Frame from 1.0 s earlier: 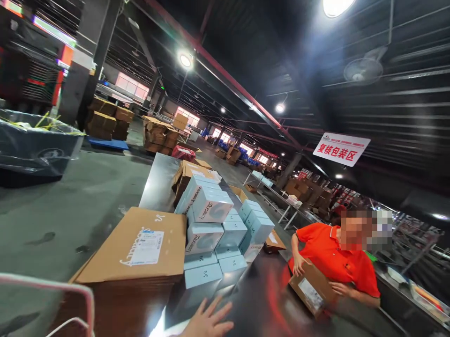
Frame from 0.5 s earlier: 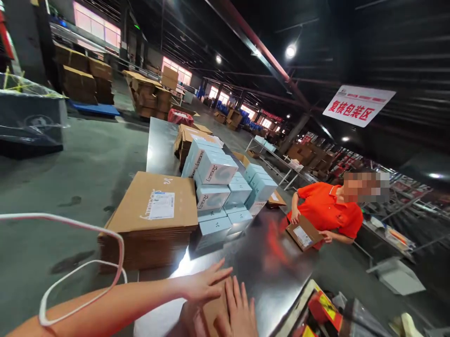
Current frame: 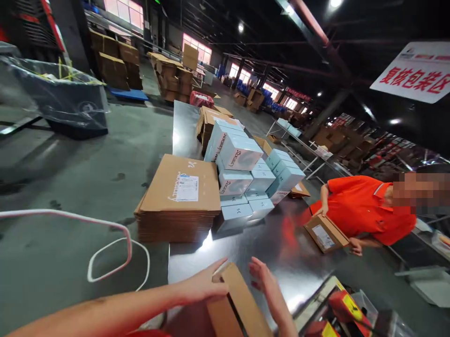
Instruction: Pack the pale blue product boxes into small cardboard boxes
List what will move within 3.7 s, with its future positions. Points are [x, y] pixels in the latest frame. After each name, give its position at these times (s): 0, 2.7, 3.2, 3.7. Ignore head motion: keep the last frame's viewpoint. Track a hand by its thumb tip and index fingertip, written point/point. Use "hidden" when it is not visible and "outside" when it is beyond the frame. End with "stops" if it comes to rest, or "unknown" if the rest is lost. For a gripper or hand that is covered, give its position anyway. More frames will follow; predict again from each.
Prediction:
small brown cardboard box: [236, 304] [226, 260] [244, 290] [238, 307]
pale blue product box: [236, 215] [238, 224] [237, 300] [237, 300]
left hand: [226, 295]/[229, 261] [219, 241]/[222, 245] [230, 242]/[228, 247] [236, 286]/[239, 265]
right hand: [258, 271]/[246, 269] [247, 230]/[246, 215] [274, 323]/[282, 292] [257, 321]/[255, 293]

